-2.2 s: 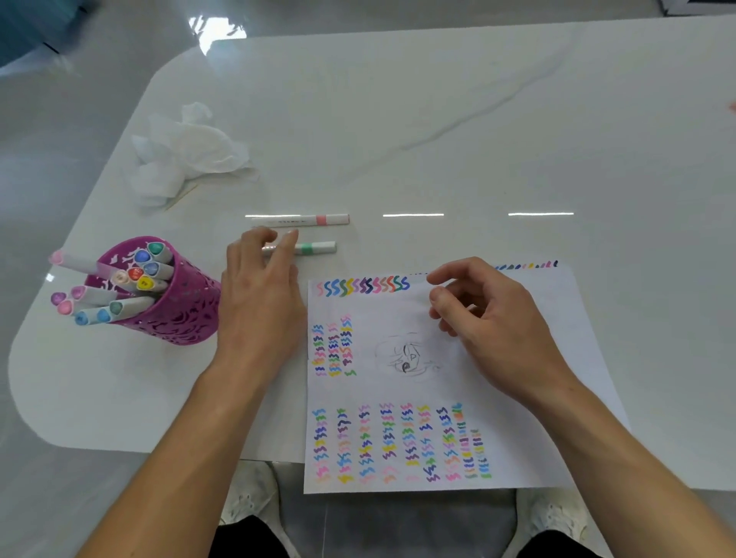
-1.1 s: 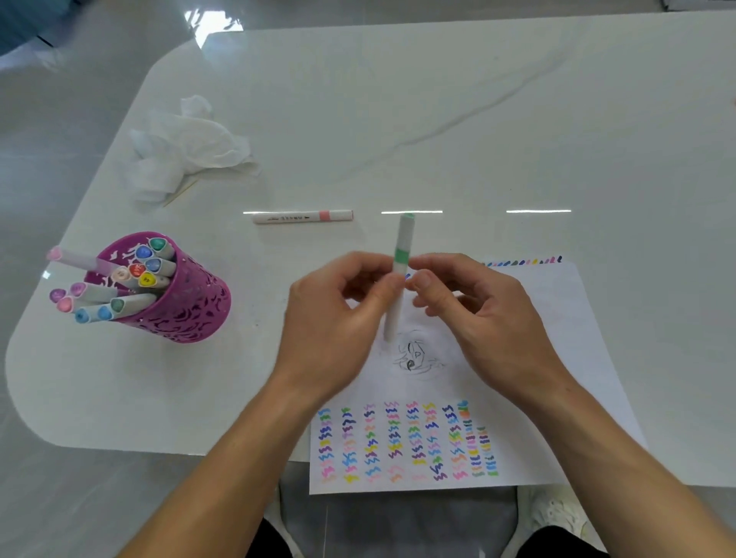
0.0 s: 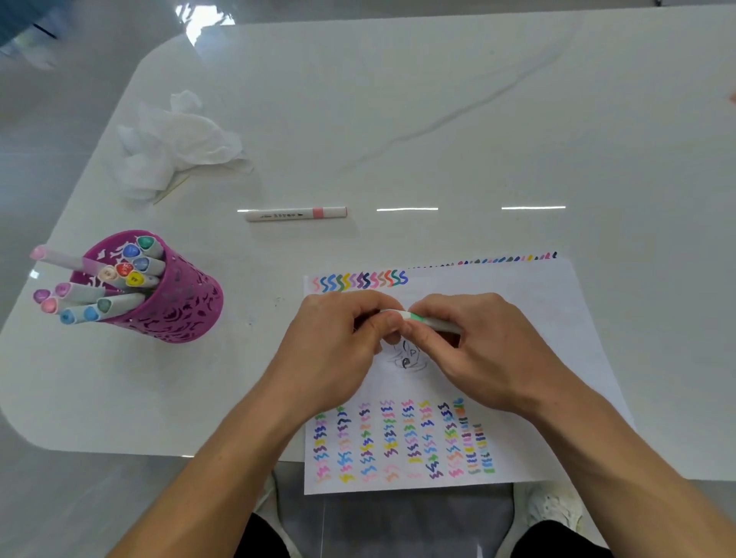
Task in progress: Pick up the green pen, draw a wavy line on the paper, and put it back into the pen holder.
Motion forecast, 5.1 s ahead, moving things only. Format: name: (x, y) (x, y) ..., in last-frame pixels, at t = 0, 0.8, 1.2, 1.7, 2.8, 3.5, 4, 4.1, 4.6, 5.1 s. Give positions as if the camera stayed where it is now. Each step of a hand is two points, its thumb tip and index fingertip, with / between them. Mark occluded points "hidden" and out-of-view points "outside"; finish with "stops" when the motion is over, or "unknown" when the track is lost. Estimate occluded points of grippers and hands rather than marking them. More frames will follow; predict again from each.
white marker with green band: (437, 324) (440, 336) (438, 330) (436, 337) (477, 298) (458, 295) (462, 298) (461, 301) (472, 264) (478, 258)
white cap of green marker: (394, 314) (399, 325) (403, 316) (401, 325) (383, 311) (380, 312) (381, 310) (381, 311) (379, 293) (386, 277)
left hand: (397, 312)/(410, 323) (391, 314)/(409, 327) (393, 301)/(409, 323) (394, 310)/(404, 333) (395, 311)/(401, 302) (388, 309)/(392, 293) (389, 306)/(393, 290) (388, 306)/(392, 291) (378, 294)/(386, 276) (375, 277)/(398, 274)
right hand: (400, 317)/(404, 326) (400, 322)/(428, 347) (402, 321)/(438, 344) (394, 330)/(451, 349) (427, 271)/(429, 287) (428, 277)/(434, 282) (430, 283)/(439, 291) (427, 286)/(437, 294) (433, 265)/(436, 260) (458, 253)/(440, 257)

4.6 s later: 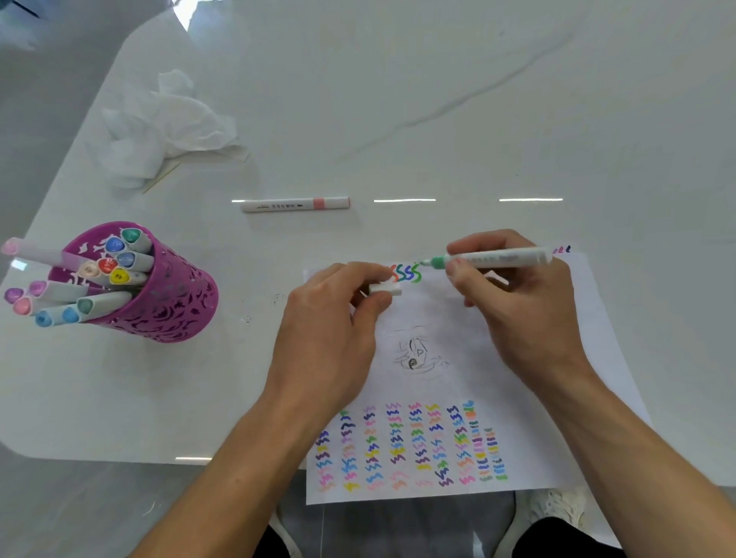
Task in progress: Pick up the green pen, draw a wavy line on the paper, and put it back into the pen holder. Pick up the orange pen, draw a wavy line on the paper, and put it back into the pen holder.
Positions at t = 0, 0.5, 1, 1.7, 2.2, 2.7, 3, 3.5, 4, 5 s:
white marker with green band: (488, 259) (497, 253) (469, 264) (475, 261) (249, 195) (106, 185) (112, 189) (129, 235) (122, 238) (140, 237)
white cap of green marker: (386, 289) (395, 272) (404, 286) (407, 283) (211, 186) (100, 173) (109, 185) (131, 222) (121, 235) (137, 231)
left hand: (386, 291)/(395, 271) (383, 272)/(408, 270) (395, 287)/(415, 279) (407, 282)/(421, 277) (230, 182)/(222, 165) (92, 187)/(100, 120) (105, 195)/(119, 140) (137, 225)/(140, 207) (134, 230)/(122, 195) (315, 231)/(311, 186)
right hand: (445, 260)/(449, 255) (475, 247)/(455, 251) (454, 259)/(435, 268) (450, 258)/(429, 268) (502, 231)/(453, 251) (484, 231)/(438, 251) (482, 230)/(440, 250) (477, 231)/(435, 250) (474, 231)/(432, 250) (441, 260)/(424, 264)

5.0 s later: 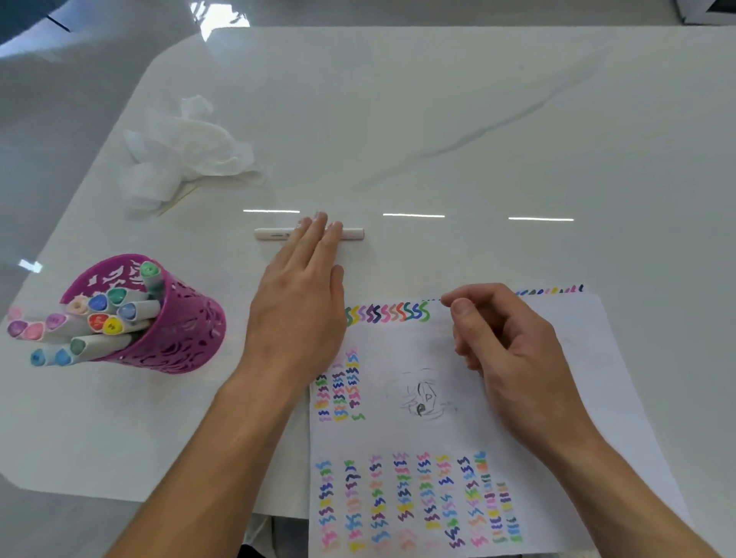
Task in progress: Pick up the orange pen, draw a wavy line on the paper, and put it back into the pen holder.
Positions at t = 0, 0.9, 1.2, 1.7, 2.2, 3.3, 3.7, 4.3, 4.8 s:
white marker with orange band: (309, 234) (393, 243) (436, 305) (433, 311) (414, 308) (395, 286) (443, 301) (472, 340) (485, 340)
paper sheet with face sketch and colorful squiggles: (474, 415) (474, 415) (540, 498) (549, 509) (507, 456) (465, 419) (464, 410) stops
white cap of orange marker: (353, 234) (412, 234) (435, 263) (405, 258) (384, 259) (361, 245) (397, 273) (434, 327) (413, 314)
left hand: (332, 262)/(330, 216) (398, 238)/(408, 226) (434, 287)/(444, 226) (425, 273)/(428, 233) (407, 270)/(409, 235) (383, 254)/(381, 220) (407, 279)/(410, 264) (432, 320)/(446, 330) (422, 311)/(431, 311)
right hand: (461, 303)/(442, 304) (459, 303)/(454, 298) (435, 316)/(442, 288) (421, 432)/(426, 294) (417, 363)/(425, 302) (446, 351)/(438, 291) (423, 325)/(435, 266) (440, 335)/(446, 337) (447, 326)/(470, 349)

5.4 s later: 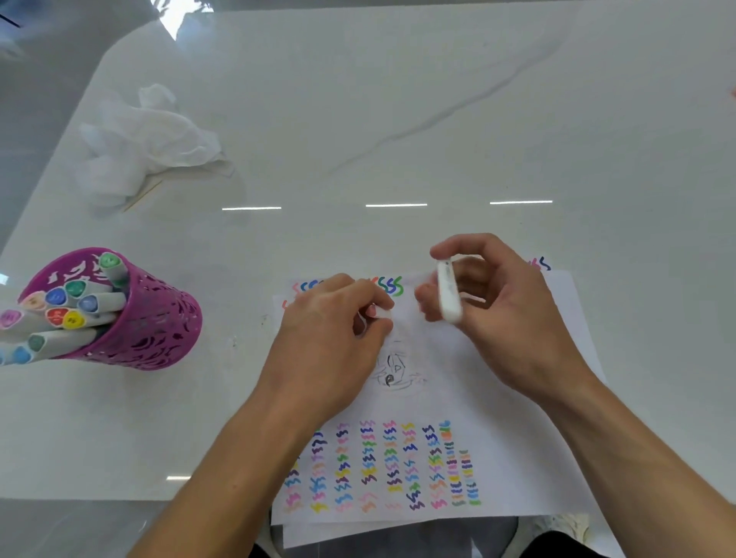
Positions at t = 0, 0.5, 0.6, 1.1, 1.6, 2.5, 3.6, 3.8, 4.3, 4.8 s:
white marker with orange band: (449, 290) (462, 302) (461, 303) (458, 303) (490, 280) (482, 256) (433, 264) (376, 246) (153, 190) outside
white cap of orange marker: (375, 312) (377, 310) (376, 310) (376, 311) (375, 309) (391, 274) (362, 269) (315, 253) (148, 184) outside
left hand: (387, 316)/(396, 305) (386, 310)/(392, 292) (384, 311)/(390, 294) (381, 314)/(385, 302) (377, 310)/(388, 301) (380, 281)/(399, 273) (375, 270)/(377, 256) (344, 254)/(334, 239) (148, 200)/(127, 118) outside
right hand: (419, 293)/(428, 260) (417, 283)/(441, 291) (416, 281)/(438, 291) (414, 285)/(438, 296) (438, 264)/(466, 272) (455, 247)/(432, 257) (428, 263)/(406, 263) (456, 248)/(434, 247) (432, 279)/(421, 271) (411, 286)/(399, 285)

